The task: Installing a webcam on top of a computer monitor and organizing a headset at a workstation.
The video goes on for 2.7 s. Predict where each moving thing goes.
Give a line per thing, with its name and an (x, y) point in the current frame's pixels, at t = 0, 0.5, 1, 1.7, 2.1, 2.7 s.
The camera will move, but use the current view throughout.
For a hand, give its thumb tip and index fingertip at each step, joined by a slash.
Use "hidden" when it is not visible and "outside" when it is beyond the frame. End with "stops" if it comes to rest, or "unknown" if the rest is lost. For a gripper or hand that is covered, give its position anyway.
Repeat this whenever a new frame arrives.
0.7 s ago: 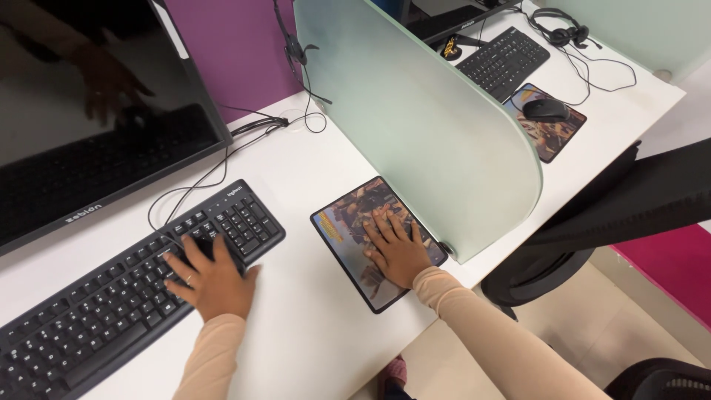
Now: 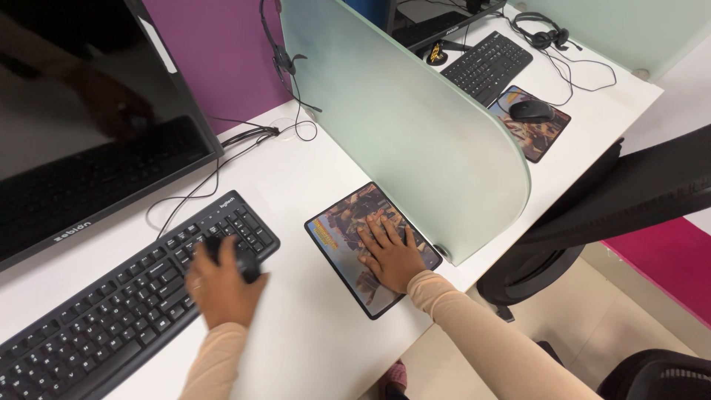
black wired computer mouse: (231, 258) (358, 248) (372, 247) (386, 258) (380, 242) (379, 239)
left hand: (269, 279)/(231, 239) (378, 278)/(360, 227) (369, 277)/(362, 233) (295, 207)/(297, 200) (266, 188)/(264, 181) (300, 227)/(277, 215)
right hand: (364, 258)/(362, 229) (375, 254)/(364, 229) (370, 270)/(369, 228) (385, 282)/(379, 247) (376, 266)/(375, 231) (377, 263)/(375, 229)

